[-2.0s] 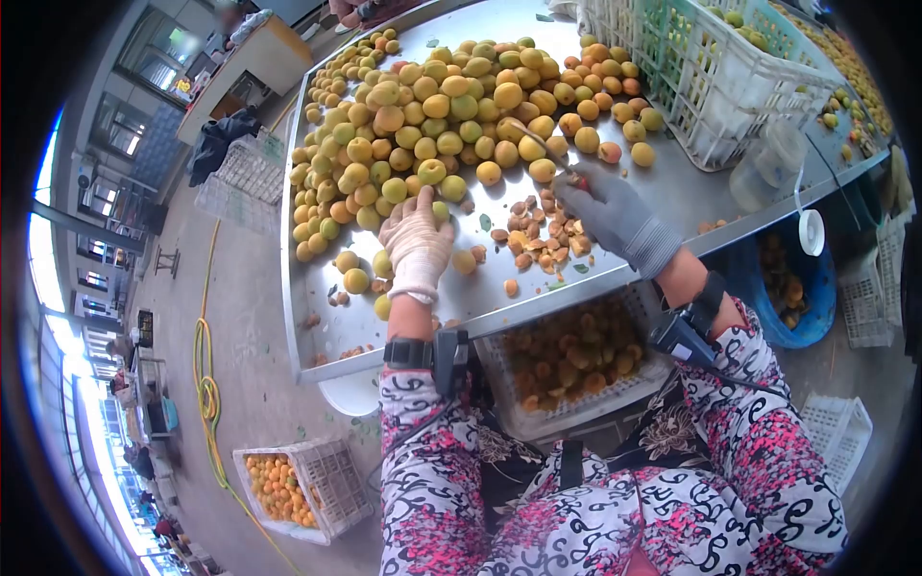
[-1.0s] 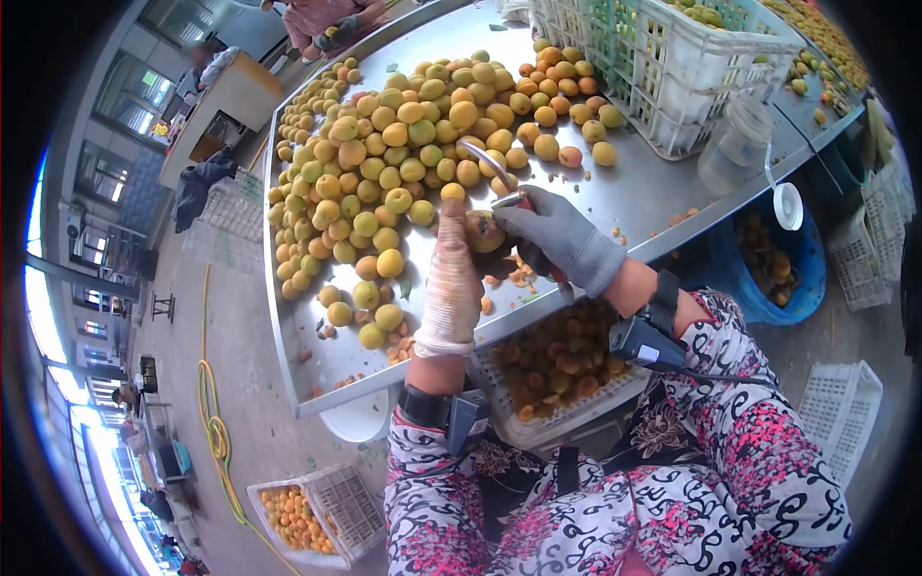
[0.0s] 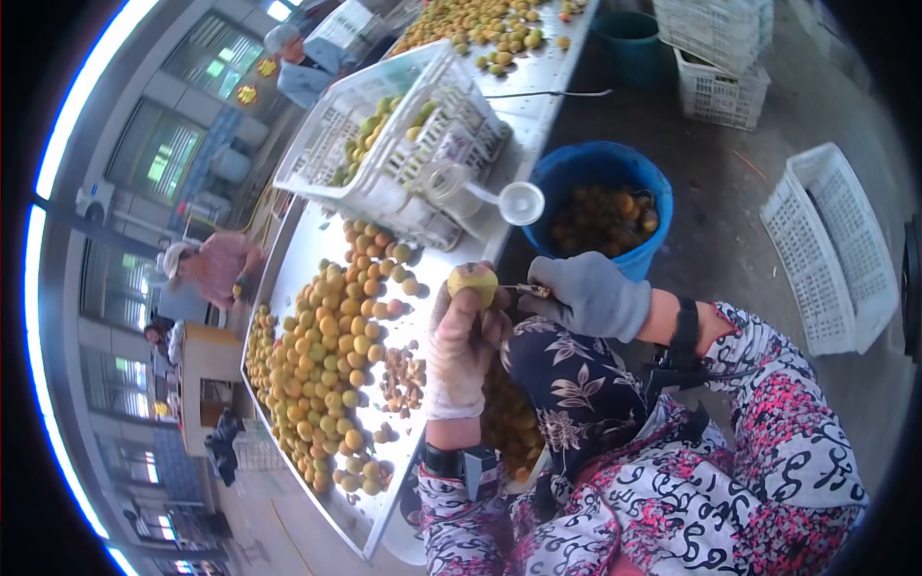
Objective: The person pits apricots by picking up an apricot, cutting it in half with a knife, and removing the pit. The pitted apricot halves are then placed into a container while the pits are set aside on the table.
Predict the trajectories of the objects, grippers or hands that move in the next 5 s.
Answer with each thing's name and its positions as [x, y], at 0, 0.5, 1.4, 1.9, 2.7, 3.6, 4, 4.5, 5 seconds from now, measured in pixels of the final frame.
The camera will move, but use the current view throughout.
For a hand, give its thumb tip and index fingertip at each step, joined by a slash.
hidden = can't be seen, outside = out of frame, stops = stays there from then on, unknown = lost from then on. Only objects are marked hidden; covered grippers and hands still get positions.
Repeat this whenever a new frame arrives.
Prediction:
curved knife with red handle: [524, 289] [608, 233] [632, 225] [629, 223] [595, 237] [531, 303] [581, 273] [586, 221] [327, 373]
blemished yellow-green apricot: [473, 285] [582, 218] [614, 214] [610, 210] [519, 262] [492, 303] [550, 277] [488, 337] [375, 429]
left hand: [465, 292]/[482, 267] [582, 213]/[588, 211] [603, 196]/[625, 215] [606, 193]/[623, 217] [525, 277]/[528, 237] [503, 315]/[498, 279] [573, 283]/[542, 245] [489, 359]/[489, 300] [374, 433]/[385, 420]
right hand: [528, 305]/[543, 287] [605, 249]/[619, 239] [639, 236]/[651, 227] [633, 235]/[640, 227] [589, 252]/[596, 247] [531, 322]/[545, 308] [583, 283]/[596, 280] [556, 238]/[560, 269] [324, 395]/[343, 404]

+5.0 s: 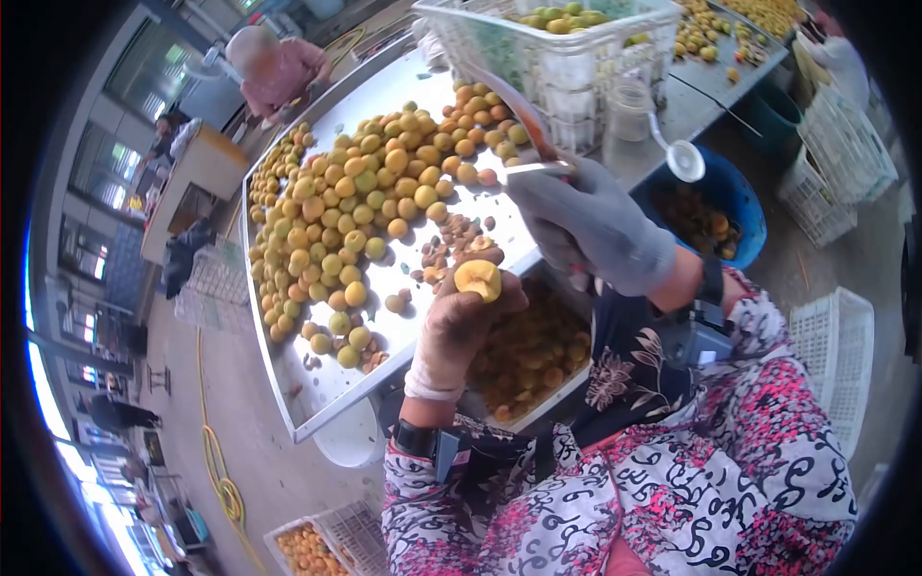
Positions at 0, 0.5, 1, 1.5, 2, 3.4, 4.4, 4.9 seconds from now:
curved knife with red handle: [545, 156] [440, 145] [444, 158] [420, 240] [425, 237] [426, 210] [406, 254] [409, 251]
blemished yellow-green apricot: [477, 281] [437, 257] [453, 253] [391, 247] [394, 247] [392, 249] [372, 246] [382, 245]
left hand: [478, 285]/[493, 275] [411, 234]/[440, 236] [428, 222]/[459, 226] [371, 247]/[396, 225] [378, 246]/[400, 223] [394, 259]/[389, 226] [351, 250]/[385, 233] [355, 246]/[385, 229]
right hand: [513, 181]/[519, 212] [409, 159]/[409, 170] [409, 179]/[410, 179] [418, 255]/[423, 243] [412, 253]/[418, 257] [418, 224]/[423, 229] [400, 267]/[400, 242] [401, 266]/[402, 245]

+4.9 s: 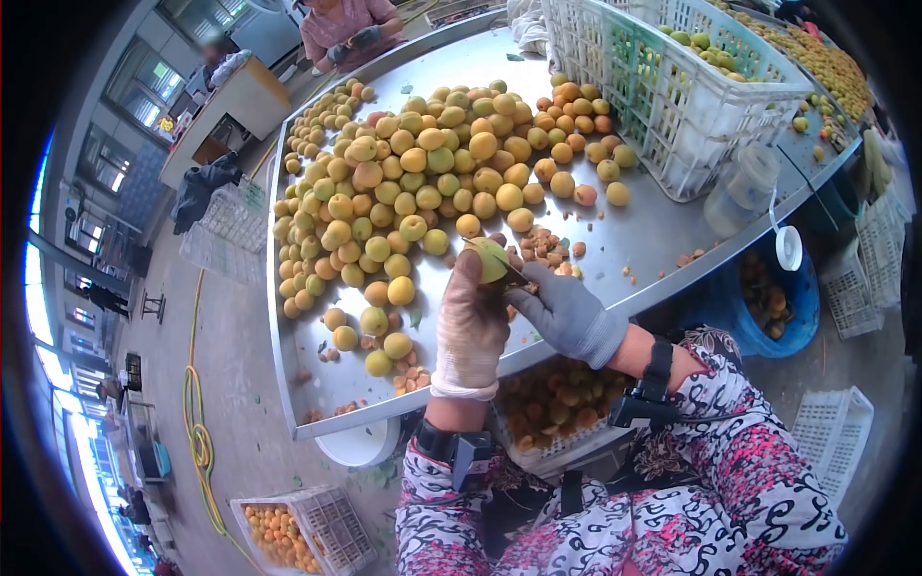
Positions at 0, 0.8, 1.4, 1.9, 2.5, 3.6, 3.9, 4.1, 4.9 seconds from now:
curved knife with red handle: [519, 276] [512, 281] [515, 270] [509, 278] [548, 243] [541, 250] [546, 237] [546, 237] [616, 188]
blemished yellow-green apricot: [487, 261] [485, 269] [489, 256] [488, 273] [474, 266] [536, 280] [531, 279] [534, 280] [542, 300]
left hand: [457, 257]/[490, 239] [462, 249]/[492, 241] [462, 241]/[507, 239] [476, 254]/[492, 248] [485, 265]/[483, 243] [541, 295]/[533, 253] [544, 289]/[523, 259] [510, 263]/[523, 259] [532, 266]/[545, 272]
right hand: [510, 294]/[506, 264] [503, 296]/[504, 280] [504, 284]/[513, 278] [505, 294]/[505, 293] [532, 269]/[537, 280] [532, 265]/[518, 261] [537, 238]/[526, 262] [529, 251]/[524, 271] [586, 188]/[584, 222]

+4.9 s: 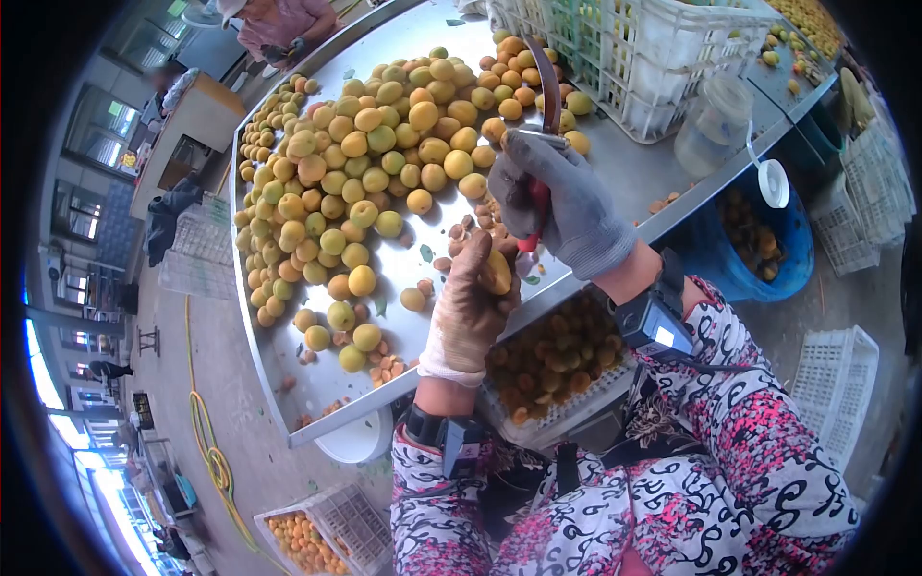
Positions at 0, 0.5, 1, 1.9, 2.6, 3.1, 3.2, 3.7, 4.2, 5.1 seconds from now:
curved knife with red handle: [547, 132] [552, 140] [577, 125] [549, 141] [562, 128] [522, 181] [517, 177] [535, 155] [459, 244] [476, 204]
blemished yellow-green apricot: [494, 271] [506, 269] [511, 269] [509, 269] [505, 279] hidden hidden hidden [453, 237] [442, 294]
left hand: [476, 236]/[494, 240] [488, 228]/[515, 239] [485, 227]/[508, 238] [498, 230]/[516, 230] [489, 228]/[509, 248] [539, 259]/[518, 237] [532, 252]/[514, 235] [500, 236]/[518, 249] [422, 220]/[462, 200] [425, 268]/[462, 268]
right hand: [509, 139]/[515, 178] [501, 146]/[502, 170] [527, 118]/[534, 163] [483, 143]/[484, 168] [527, 116]/[539, 172] [458, 190]/[460, 197] [457, 194]/[461, 204] [479, 172]/[488, 190] [469, 259]/[464, 230] [469, 235]/[486, 210]

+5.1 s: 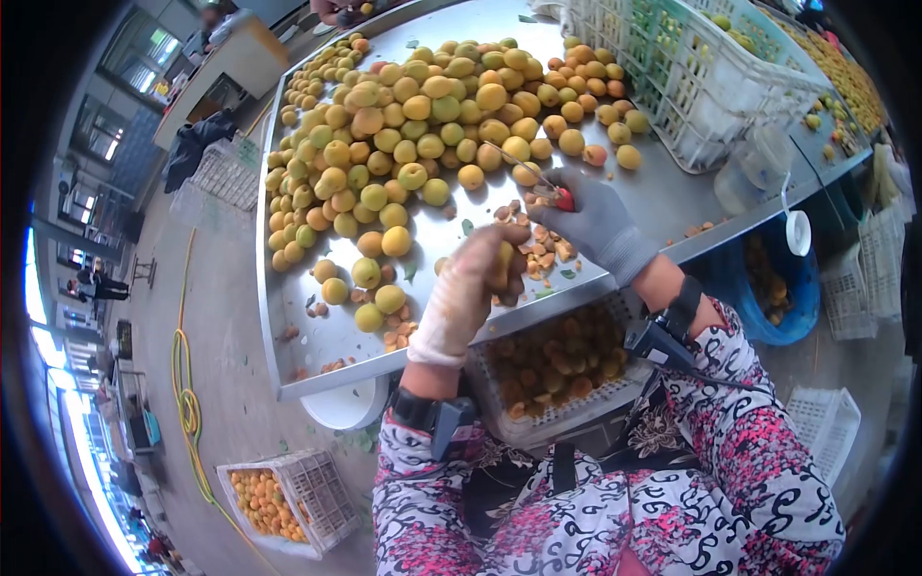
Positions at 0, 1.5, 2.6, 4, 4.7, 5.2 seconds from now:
curved knife with red handle: [545, 186] [558, 175] [524, 223] [528, 217] [527, 211] [518, 212]
yellow apricot: [396, 240] [523, 212] [467, 213] [501, 198] [509, 194] [500, 188]
left hand: [494, 232]/[523, 241] [521, 218]/[514, 181] [468, 221]/[469, 180] [482, 189]/[508, 177] [494, 182]/[516, 176] [480, 167]/[507, 173]
right hand: [534, 213]/[551, 195] [548, 184]/[535, 199] [524, 243]/[532, 246] [527, 229]/[519, 236] [526, 223]/[527, 237] [515, 227]/[517, 213]

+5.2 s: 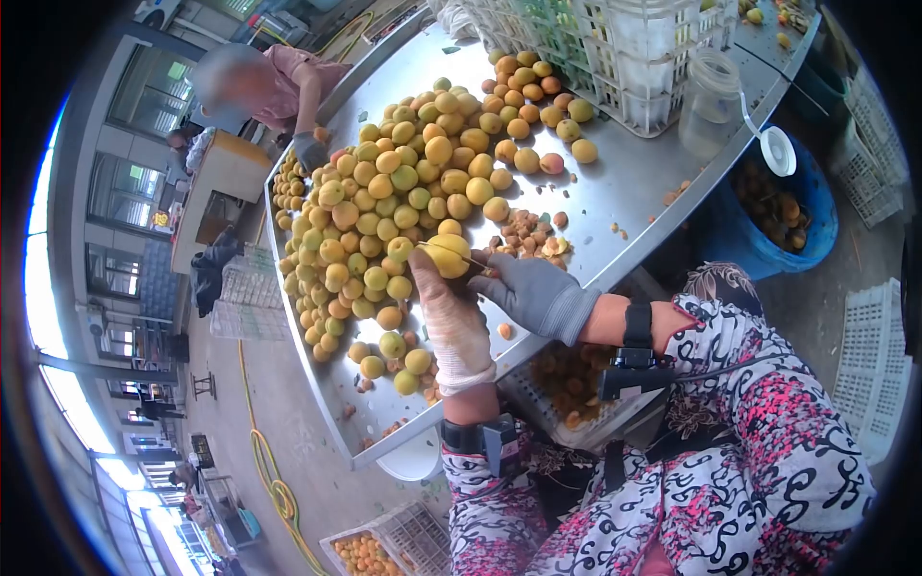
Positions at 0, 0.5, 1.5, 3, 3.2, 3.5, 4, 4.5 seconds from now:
curved knife with red handle: [477, 265] [478, 275] [639, 78] [677, 77] [674, 77] [667, 78] [665, 78] [656, 80]
yellow apricot: [447, 256] [453, 269] [603, 340] hidden hidden hidden hidden hidden
left hand: [418, 252]/[451, 238] [435, 264]/[459, 251] [588, 314]/[591, 276] [538, 139]/[531, 119] [536, 149]/[528, 127] [535, 160]/[526, 136] [490, 132]/[487, 117] [563, 142]/[545, 124]
right hand: [474, 283]/[481, 263] [482, 293]/[485, 291] [609, 79]/[605, 93] [653, 79]/[642, 71] [649, 79]/[638, 73] [641, 83]/[630, 77] [639, 82]/[629, 77] [632, 82]/[623, 76]

